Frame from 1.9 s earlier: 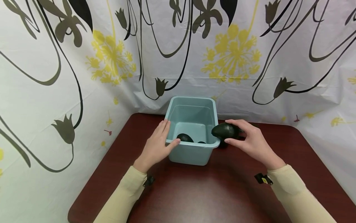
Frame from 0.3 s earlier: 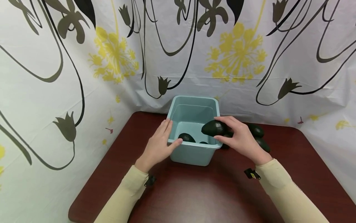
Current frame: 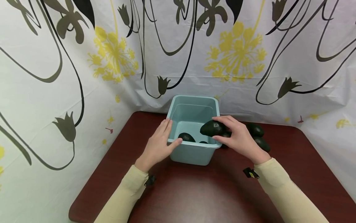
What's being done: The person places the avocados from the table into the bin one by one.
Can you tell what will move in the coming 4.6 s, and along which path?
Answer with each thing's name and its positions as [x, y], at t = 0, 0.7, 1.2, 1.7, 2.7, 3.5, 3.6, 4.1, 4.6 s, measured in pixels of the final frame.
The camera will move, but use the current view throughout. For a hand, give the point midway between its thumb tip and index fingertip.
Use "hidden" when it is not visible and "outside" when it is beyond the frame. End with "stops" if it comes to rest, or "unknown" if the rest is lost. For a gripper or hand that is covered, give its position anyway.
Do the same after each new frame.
dark green avocado: [213, 129] [201, 131] [192, 132] stops
right hand: [216, 129] [219, 129] [226, 124] [232, 123] [227, 134] [223, 139] stops

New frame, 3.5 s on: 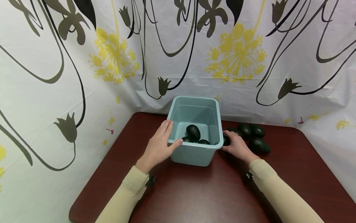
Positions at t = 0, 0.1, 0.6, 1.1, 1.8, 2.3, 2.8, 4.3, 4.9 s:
dark green avocado: [225, 141] [225, 141] [225, 141] [225, 142] [227, 143] [229, 144] [230, 144] [236, 137] [236, 134]
right hand: [223, 140] [223, 140] [222, 140] [224, 141] [225, 142] [227, 142] [230, 142] [236, 135] [238, 132]

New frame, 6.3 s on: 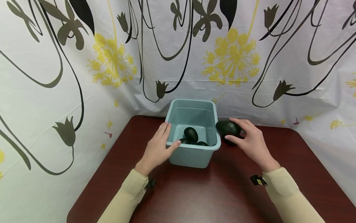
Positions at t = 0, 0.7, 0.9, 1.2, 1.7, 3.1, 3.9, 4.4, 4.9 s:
dark green avocado: [228, 128] [221, 127] [219, 128] [216, 128] [213, 128] hidden hidden hidden hidden
right hand: [231, 129] [225, 128] [223, 128] [220, 127] [216, 129] [226, 132] [235, 139] [241, 142] [245, 146]

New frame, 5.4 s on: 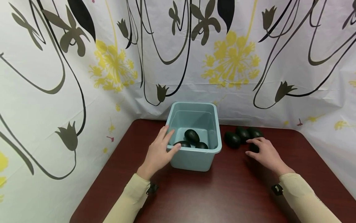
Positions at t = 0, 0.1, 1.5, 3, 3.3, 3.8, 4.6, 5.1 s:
dark green avocado: [256, 147] [257, 148] [265, 151] [254, 148] [250, 148] [247, 148] [248, 147] [248, 143]
right hand: [250, 147] [251, 147] [262, 150] [253, 147] [249, 146] [246, 147] [247, 145] [248, 141]

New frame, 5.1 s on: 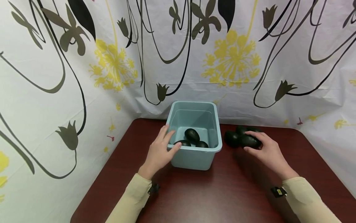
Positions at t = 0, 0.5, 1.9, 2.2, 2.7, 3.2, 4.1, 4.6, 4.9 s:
dark green avocado: [249, 142] [249, 140] [226, 162] [226, 162] [226, 162] [224, 162] [232, 152] [237, 143] [239, 138]
right hand: [248, 140] [248, 138] [241, 143] [242, 142] [232, 155] [225, 157] [231, 151] [236, 142] [239, 137]

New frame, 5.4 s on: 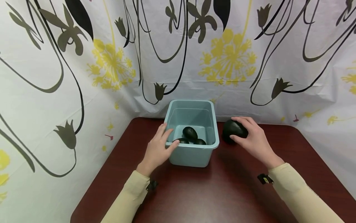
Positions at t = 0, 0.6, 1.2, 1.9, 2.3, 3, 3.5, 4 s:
dark green avocado: [235, 129] [228, 122] [218, 121] hidden hidden hidden hidden hidden
right hand: [235, 128] [227, 121] [217, 120] [220, 122] [225, 121] [234, 121] [235, 125] [234, 129]

